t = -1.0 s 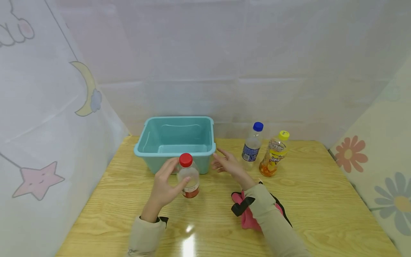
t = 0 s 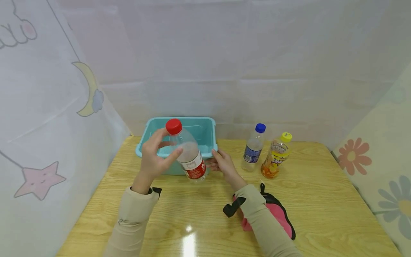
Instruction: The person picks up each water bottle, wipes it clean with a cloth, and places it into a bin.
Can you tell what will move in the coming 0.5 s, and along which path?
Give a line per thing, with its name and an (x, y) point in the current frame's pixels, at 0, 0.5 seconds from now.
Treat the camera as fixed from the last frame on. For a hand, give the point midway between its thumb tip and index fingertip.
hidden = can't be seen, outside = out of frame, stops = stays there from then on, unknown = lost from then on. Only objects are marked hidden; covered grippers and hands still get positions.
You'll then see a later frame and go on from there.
clear bottle with red cap: (187, 152) (190, 127)
left hand: (183, 139) (186, 112)

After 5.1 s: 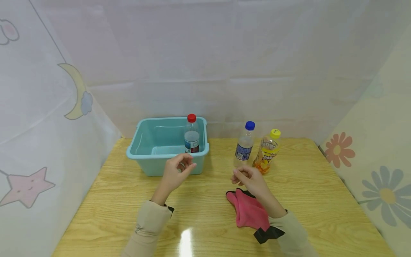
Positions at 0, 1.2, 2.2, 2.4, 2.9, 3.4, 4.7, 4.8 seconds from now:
clear bottle with blue cap: (245, 146) (245, 146) (245, 146) (245, 146) (245, 146) (240, 148) (229, 164) (229, 166)
pink cloth with black trim: (252, 212) (252, 212) (253, 210) (253, 210) (253, 209) (251, 207) (261, 196) (262, 194)
left hand: (199, 164) (227, 163) (247, 137) (250, 134) (251, 135) (246, 139) (234, 155) (233, 158)
right hand: (238, 174) (252, 208) (252, 213) (253, 212) (254, 210) (255, 207) (269, 199) (271, 196)

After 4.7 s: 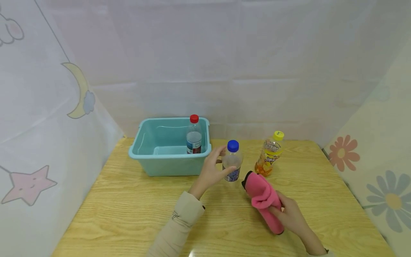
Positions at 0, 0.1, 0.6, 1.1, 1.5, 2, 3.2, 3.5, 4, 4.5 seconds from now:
clear bottle with blue cap: (232, 166) (231, 168) (227, 178) (226, 186) (226, 189) (225, 188) stops
pink cloth with black trim: (264, 199) (265, 197) (267, 188) (264, 181) (257, 178) (251, 177) (246, 183) (245, 186) (242, 190) (242, 192)
left hand: (237, 157) (236, 159) (233, 170) (232, 177) (232, 180) (230, 180) (231, 179) (231, 179) (230, 178) (230, 174)
right hand: (272, 202) (273, 199) (274, 191) (272, 187) (265, 184) (257, 183) (250, 189) (248, 192) stops

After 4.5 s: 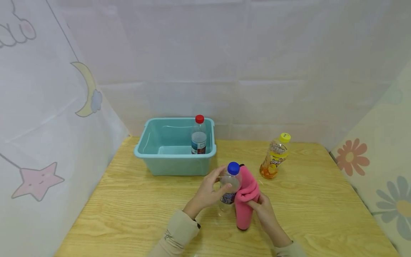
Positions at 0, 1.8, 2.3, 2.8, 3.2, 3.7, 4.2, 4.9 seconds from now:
pink cloth with black trim: (247, 193) (255, 177) (254, 177) (252, 180) (250, 184) (248, 188) (246, 192) (246, 194)
right hand: (250, 195) (262, 183) (259, 183) (257, 185) unknown

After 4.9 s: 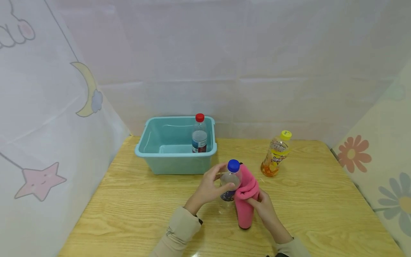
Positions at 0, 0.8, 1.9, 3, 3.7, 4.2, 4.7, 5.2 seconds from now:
pink cloth with black trim: (247, 192) (253, 184) (255, 174) (250, 181) (246, 189) (244, 192) (245, 194) (250, 188)
right hand: (249, 192) (258, 187) (262, 181) (254, 186) (248, 193) (247, 194) (249, 194) (257, 189)

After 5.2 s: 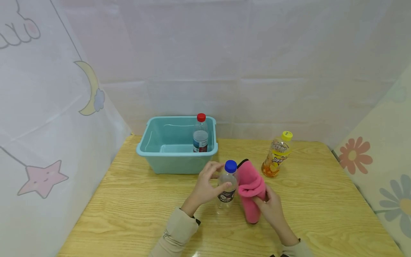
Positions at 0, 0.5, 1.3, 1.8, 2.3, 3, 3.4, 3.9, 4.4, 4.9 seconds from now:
pink cloth with black trim: (251, 188) (255, 185) (252, 180) (250, 181) (248, 183) (245, 192) (244, 197) (244, 202) (244, 202) (248, 198)
right hand: (258, 189) (263, 183) (260, 179) (256, 179) (253, 181) (249, 186) (246, 190) (243, 194) (244, 194) (250, 193)

